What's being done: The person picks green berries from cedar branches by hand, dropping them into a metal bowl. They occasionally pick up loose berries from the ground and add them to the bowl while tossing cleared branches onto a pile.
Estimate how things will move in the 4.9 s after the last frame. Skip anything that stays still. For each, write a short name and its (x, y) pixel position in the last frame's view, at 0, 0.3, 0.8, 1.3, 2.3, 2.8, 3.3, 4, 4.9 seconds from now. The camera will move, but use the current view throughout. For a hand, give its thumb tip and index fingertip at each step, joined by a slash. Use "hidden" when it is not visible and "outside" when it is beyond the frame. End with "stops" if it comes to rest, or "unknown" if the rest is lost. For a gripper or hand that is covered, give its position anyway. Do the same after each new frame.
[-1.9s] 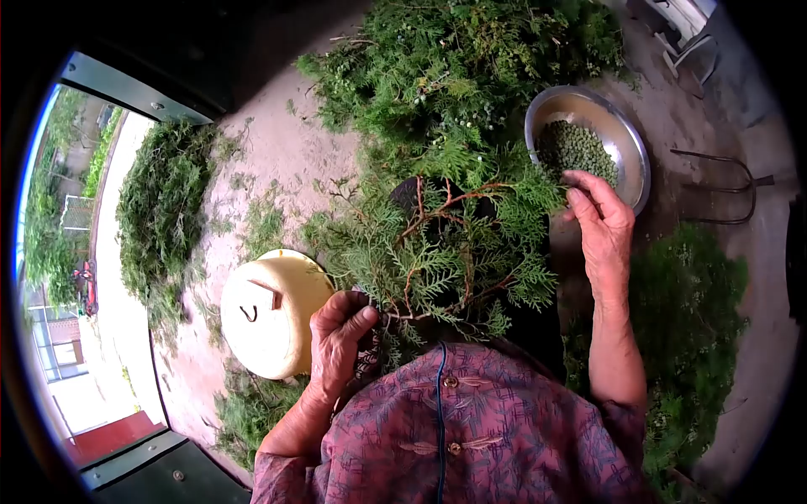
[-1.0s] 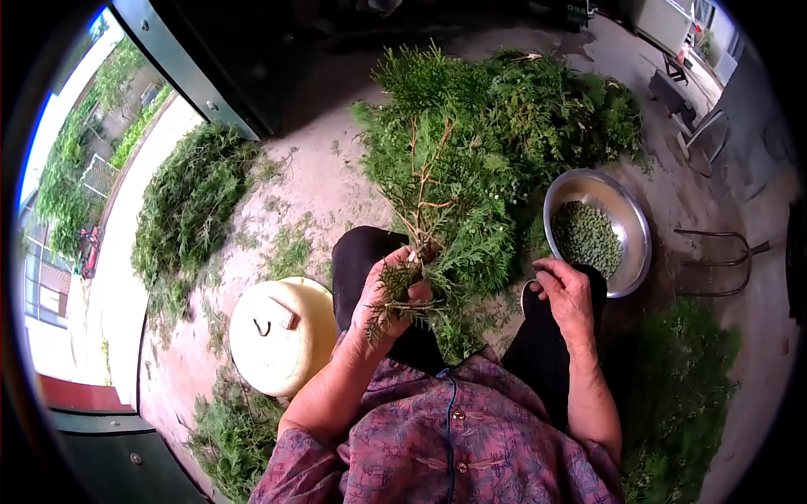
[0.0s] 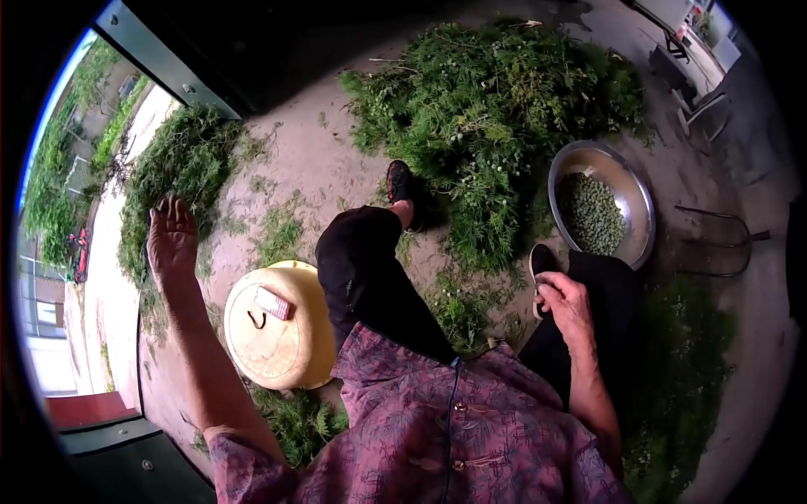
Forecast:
left hand: (152, 212)/(163, 200) (334, 145)/(348, 141) (476, 142)/(483, 146) (446, 102)/(455, 104) (448, 107)/(450, 106) (446, 106)/(446, 106) (432, 103)/(435, 104) (425, 106)/(430, 106) (423, 106)/(426, 106)
right hand: (544, 288)/(538, 278) (561, 276)/(555, 267) (501, 273)/(496, 274) (469, 326)/(465, 329) (515, 335)/(514, 335) (514, 324)/(515, 324) (457, 294)/(455, 291) (446, 294)/(444, 290) (432, 312)/(428, 306)

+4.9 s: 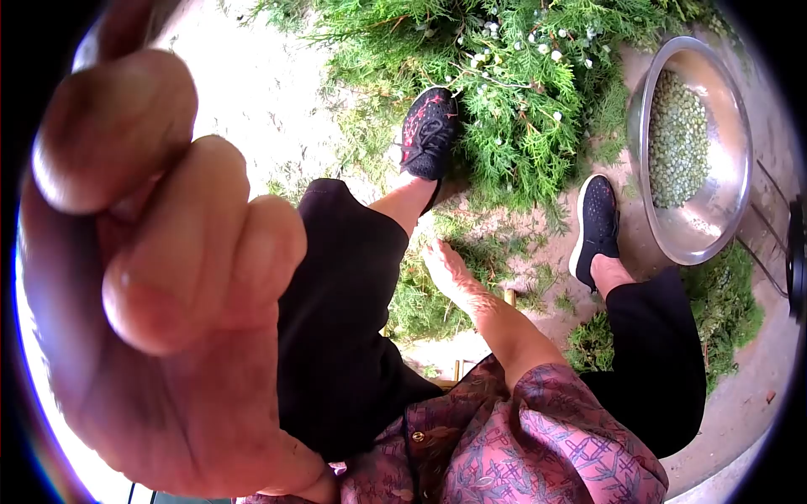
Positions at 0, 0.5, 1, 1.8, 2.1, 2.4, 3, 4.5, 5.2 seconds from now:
thin cedar sprig: hidden hidden hidden hidden (474, 119) (505, 69) (631, 247) (258, 296) hidden
right hand: (431, 261)/(426, 249) (488, 222)/(488, 217) (706, 201)/(701, 188) (506, 116)/(515, 102) (542, 165)/(539, 159) (597, 175)/(587, 162) (684, 412)/(697, 431) (740, 355)/(749, 309) (584, 17)/outside

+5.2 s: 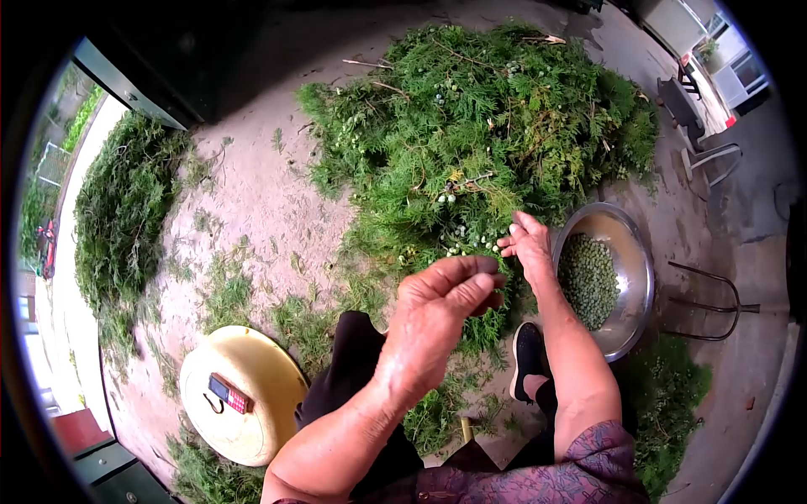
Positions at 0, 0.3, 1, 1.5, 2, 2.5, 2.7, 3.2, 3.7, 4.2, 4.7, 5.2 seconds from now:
large leafy cedar branch: (454, 186) (454, 186) (437, 193) (444, 180) (514, 154) (455, 256) (489, 252) (522, 256) (539, 233) (569, 210) (576, 231) (578, 246)
left hand: (485, 275)/(492, 262) (427, 244)/(432, 234) (392, 243)/(400, 233) (347, 240)/(351, 228) (435, 241)/(434, 218) (490, 222)/(497, 204) (557, 239)/(578, 214) (526, 207)/(549, 202) (435, 185)/(407, 170) (402, 176)/(399, 170) (493, 206)/(455, 175) (505, 225)/(504, 211)
right hand: (511, 226)/(513, 214) (484, 208)/(486, 213) (474, 185)/(479, 176) (501, 208)/(506, 220) (586, 245)/(580, 255) (554, 322)/(565, 300) (576, 326)/(577, 324) (599, 321)/(593, 318) (614, 309)/(610, 296) (654, 309)/(656, 287) (626, 302)/(616, 290) (642, 294)/(628, 299)

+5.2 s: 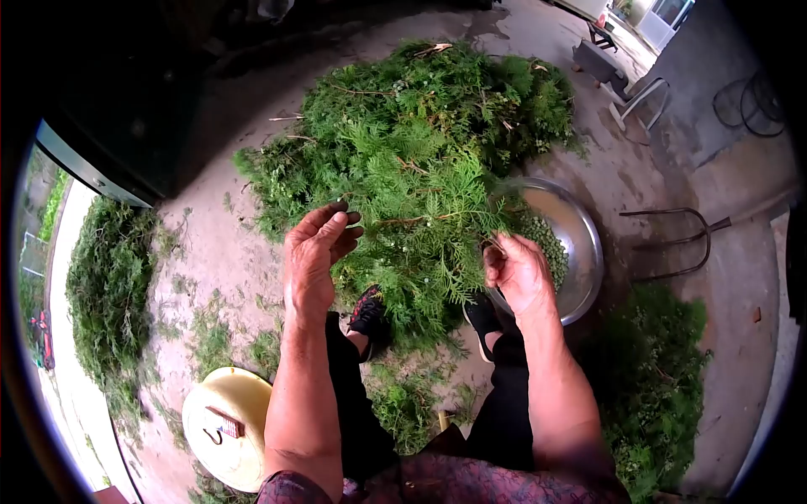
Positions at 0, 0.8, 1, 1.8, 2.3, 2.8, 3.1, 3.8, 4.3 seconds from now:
large leafy cedar branch: (429, 214) (418, 228) (419, 229) (404, 279) (411, 321) (460, 286) (426, 279) (353, 303) (65, 315)
left hand: (338, 214)/(344, 206) (355, 221)/(361, 212) (378, 229)/(379, 218) (433, 267)/(433, 255) (438, 311)/(438, 293) (237, 295)/(240, 280) (232, 305)/(238, 300) (243, 324)/(237, 304) (309, 376)/(309, 375)
right hand: (505, 233)/(496, 243) (513, 221)/(466, 247) (509, 222)/(464, 248) (450, 261)/(455, 264) (452, 295)/(461, 285) (564, 256)/(556, 262) (530, 250)/(525, 262) (422, 282)/(433, 292) (65, 296)/(67, 275)

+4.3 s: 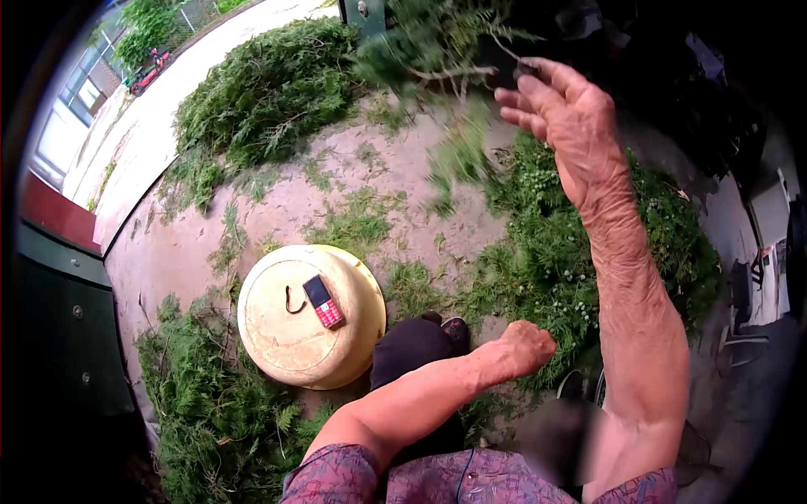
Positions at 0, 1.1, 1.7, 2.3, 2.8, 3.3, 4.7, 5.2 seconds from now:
few loose green berries: hidden hidden hidden (465, 283) (466, 291) (480, 280) (625, 352) hidden
left hand: (534, 358)/(533, 356) (562, 360)/(561, 345) (548, 339)/(549, 324) (551, 337)/(553, 322) (550, 335)/(552, 319) (547, 327)/(550, 312) (565, 346)/(570, 329) (568, 343)/(574, 327)
right hand: (524, 75)/(514, 60) (490, 283)/(489, 270) (430, 307)/(434, 303) (466, 286)/(461, 281) (468, 292)/(463, 288) (473, 280)/(475, 277) (620, 348)/(630, 343) (495, 312)/(498, 307)

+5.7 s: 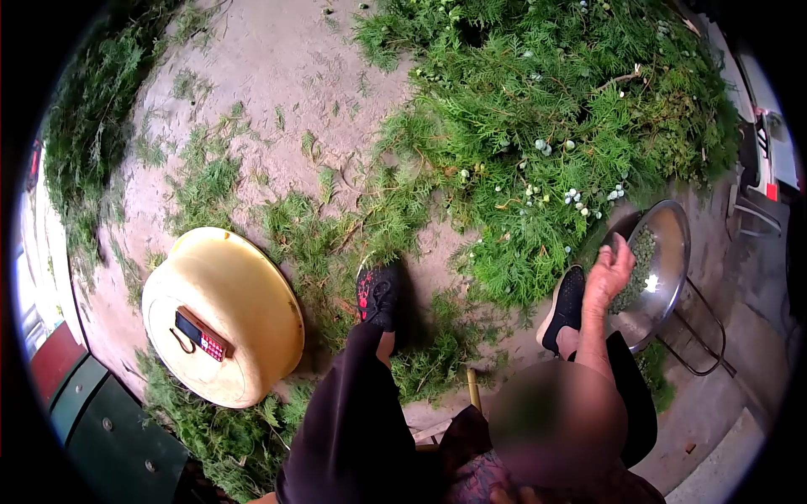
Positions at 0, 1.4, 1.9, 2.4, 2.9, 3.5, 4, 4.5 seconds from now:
small cedar sprig with berry cluster: hidden (538, 288) outside outside outside outside stops
left hand: outside/(549, 467) (528, 498)/(552, 468) outside outside outside outside outside/(510, 502) outside/(500, 500)
right hand: (609, 249)/(617, 234) (567, 289)/(569, 267) outside outside outside/(528, 503) outside/(544, 498) (575, 478)/(572, 474) outside

